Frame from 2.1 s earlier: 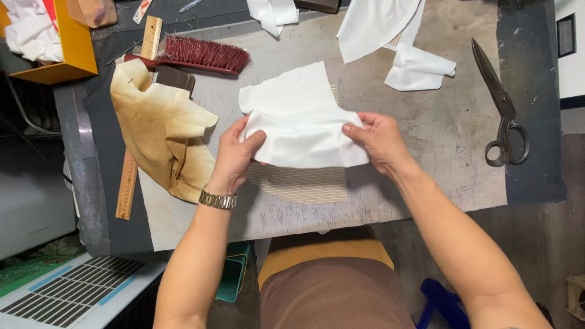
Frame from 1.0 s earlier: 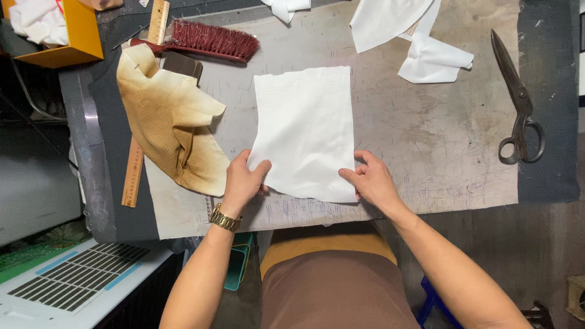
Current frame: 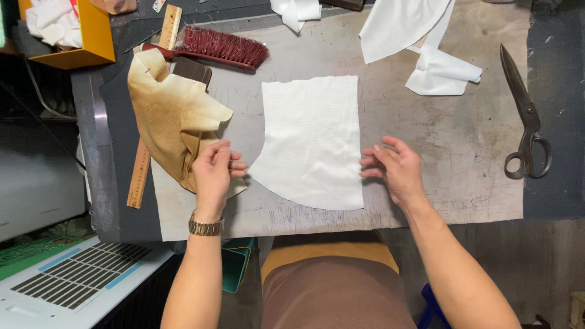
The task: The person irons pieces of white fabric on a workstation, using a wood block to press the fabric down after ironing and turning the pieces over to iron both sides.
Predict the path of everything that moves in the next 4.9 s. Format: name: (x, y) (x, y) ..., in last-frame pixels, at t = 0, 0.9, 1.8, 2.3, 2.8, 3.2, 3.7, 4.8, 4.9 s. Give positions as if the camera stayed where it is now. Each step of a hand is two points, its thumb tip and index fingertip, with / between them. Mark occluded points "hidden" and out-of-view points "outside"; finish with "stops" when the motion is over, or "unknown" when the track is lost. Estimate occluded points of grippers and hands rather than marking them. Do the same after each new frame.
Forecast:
dark wooden pressing block: (343, 4) (343, 4) outside outside (240, 210) (166, 218) (157, 221) (158, 230) (157, 231)
steam iron: hidden outside outside outside (519, 39) (338, 145) (338, 144) (346, 131) (359, 119)
left hand: (225, 150)/(228, 143) (316, 158)/(315, 132) (334, 34)/outside outside (261, 193)/(227, 165) (210, 204)/(179, 171) (202, 221)/(182, 202) stops
right hand: (375, 148)/(383, 140) (323, 177)/(332, 153) outside outside outside (311, 129)/(338, 140) (295, 131)/(323, 141) (304, 111)/(333, 121) (319, 96)/(343, 97)

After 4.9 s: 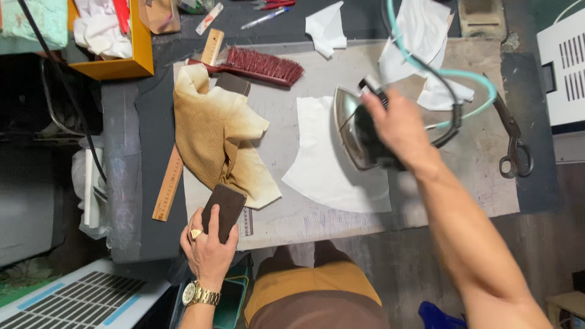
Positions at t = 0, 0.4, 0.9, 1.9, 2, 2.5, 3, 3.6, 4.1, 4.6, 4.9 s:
steam iron: (370, 130) (425, 111) (344, 158) (331, 176) (327, 178) (318, 185) (310, 196) (347, 175) (339, 172) (360, 191) (364, 194)
right hand: (365, 96)/(380, 100) (426, 68)/(433, 88) (336, 136)/(358, 144) (310, 162)/(329, 168) (307, 165)/(326, 171) (294, 176)/(315, 179) (281, 192)/(302, 194) (336, 177)/(353, 169) (332, 189)/(349, 178) (358, 217)/(372, 202) (364, 219)/(379, 206)

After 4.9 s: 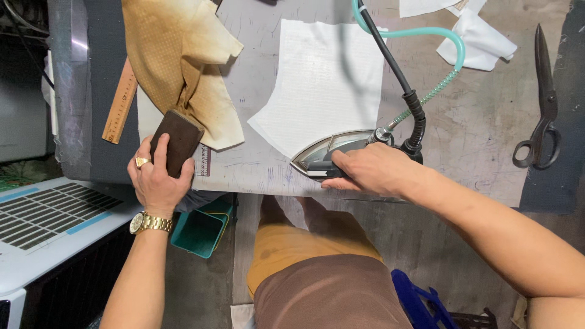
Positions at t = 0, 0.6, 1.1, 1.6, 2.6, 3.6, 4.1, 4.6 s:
steam iron: (349, 157) (413, 202) (333, 118) (368, 80) (400, 88) (336, 28) outside (315, 93)
left hand: (192, 160)/(167, 136) (191, 158)/(168, 135) (189, 158)/(165, 134) (188, 157)/(163, 133) (189, 155)/(164, 132) (187, 153)/(160, 133) (186, 156)/(162, 134) (184, 151)/(158, 131)
right hand: (325, 183)/(348, 172) (393, 216)/(407, 207) (316, 102)/(344, 113) (365, 47)/(387, 73) (394, 69)/(409, 74) (308, 32)/(343, 24) outside (294, 113)/(321, 93)

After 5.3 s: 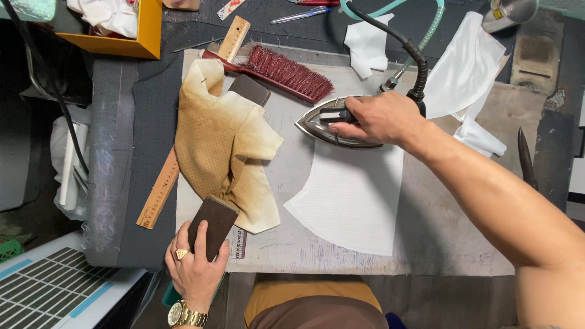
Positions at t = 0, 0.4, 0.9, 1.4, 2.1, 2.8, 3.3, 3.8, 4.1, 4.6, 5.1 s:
steam iron: (352, 121) (408, 149) (350, 198) (349, 189) (352, 218) (347, 215) (348, 219) (363, 222) stops
white fabric scrap strip: (478, 137) (478, 137) (478, 137) (478, 137) (478, 137) (478, 137) (478, 137) (478, 137) (478, 137) (455, 31) (455, 31)
white fabric panel with curved edge: (464, 69) (464, 69) (464, 69) (464, 69) (464, 69) (464, 69) (464, 69) (464, 69) (464, 69) (498, 67) (536, 81)
large tailor's scissors: (527, 164) (527, 164) (527, 164) (527, 164) (527, 164) (527, 164) (527, 164) (554, 190) (584, 179) outside outside
left hand: (224, 239)/(204, 222) (224, 239)/(204, 223) (225, 238)/(204, 223) (227, 237)/(205, 222) (226, 239)/(207, 222) (227, 239)/(206, 222) (225, 239)/(205, 219) (459, 283)/(455, 277) (485, 159)/(481, 150) (469, 93)/(471, 72) (536, 100)/(523, 108)
right hand: (333, 130)/(361, 114) (394, 132)/(404, 130) (349, 178)/(360, 178) (348, 168)/(359, 174) (338, 234)/(349, 221) (331, 235)/(343, 223) (358, 237)/(370, 219) (523, 187)/(538, 182) (548, 174)/(558, 167) (484, 105)/(483, 97) (570, 115)/(520, 108)

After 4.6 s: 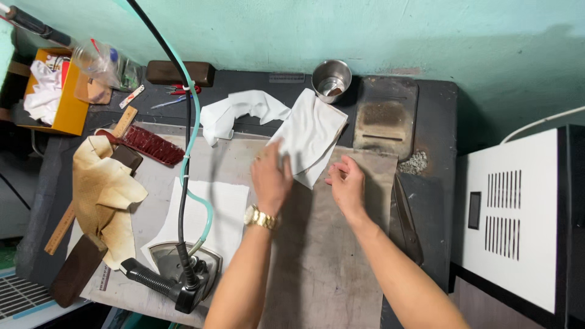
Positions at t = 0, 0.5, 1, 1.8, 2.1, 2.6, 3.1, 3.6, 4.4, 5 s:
white fabric panel with curved edge: (309, 135) (305, 149) (295, 281) (281, 294) (339, 262) (362, 210) (362, 210) (362, 210) (362, 210) (367, 194)
beige woven fabric panel: hidden (289, 134) (272, 261) (269, 314) (287, 301) outside (304, 305) (300, 270) (312, 253) (308, 255)
left hand: (287, 158)/(282, 140) (307, 166)/(303, 173) (304, 302)/(306, 305) (255, 307)/(263, 319) (273, 326)/(276, 325) outside outside/(271, 265) (281, 307)/(288, 294) (282, 281)/(282, 286) (304, 267)/(294, 245)
right hand: (332, 167)/(344, 158) (333, 181)/(331, 172) (314, 302)/(317, 300) (296, 318)/outside (374, 238)/(367, 246) (315, 274)/(323, 244) (309, 288)/(294, 263) (296, 294)/(303, 235) (310, 207)/(310, 191) (368, 202)/(376, 192)

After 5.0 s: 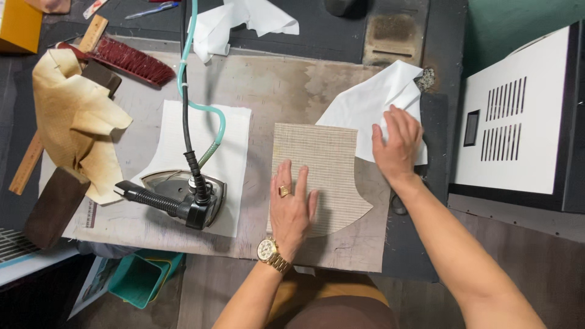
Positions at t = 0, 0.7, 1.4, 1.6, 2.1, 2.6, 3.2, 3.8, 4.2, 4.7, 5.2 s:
dark wooden pressing block: (56, 207) (56, 207) (56, 207) (56, 207) (50, 206) (81, 174) (135, 227) (128, 223) (129, 224) (126, 225) (122, 232)
steam iron: (179, 198) (179, 198) (179, 198) (179, 198) (178, 200) (167, 197) (230, 221) (211, 177) (215, 182) (213, 188) (205, 195)
white fabric panel with curved edge: (379, 111) (444, 109) (352, 166) (337, 178) (336, 180) (336, 180) (336, 180) (336, 180) (336, 180) (336, 180) (346, 176)
beige woven fabric panel: (318, 178) (296, 164) stops
left hand: (316, 189)/(306, 167) (341, 160)/(349, 158) (332, 199)/(334, 192) (299, 247)/(303, 233) (76, 217)/(55, 196) (100, 194)/(85, 169) (143, 242)/(152, 230) (133, 234)/(128, 217) (132, 235)/(128, 217) (128, 236)/(126, 216) (285, 243)/(292, 235)
right hand: (375, 125)/(383, 115) (460, 76)/(446, 92) (379, 181)/(391, 162) (344, 174)/(362, 154) (140, 205)/(150, 183) (122, 198)/(143, 182) (193, 201)/(217, 190) (176, 153)/(200, 160) (187, 159)/(216, 155) (176, 173)/(204, 161) (391, 210)/(388, 208)

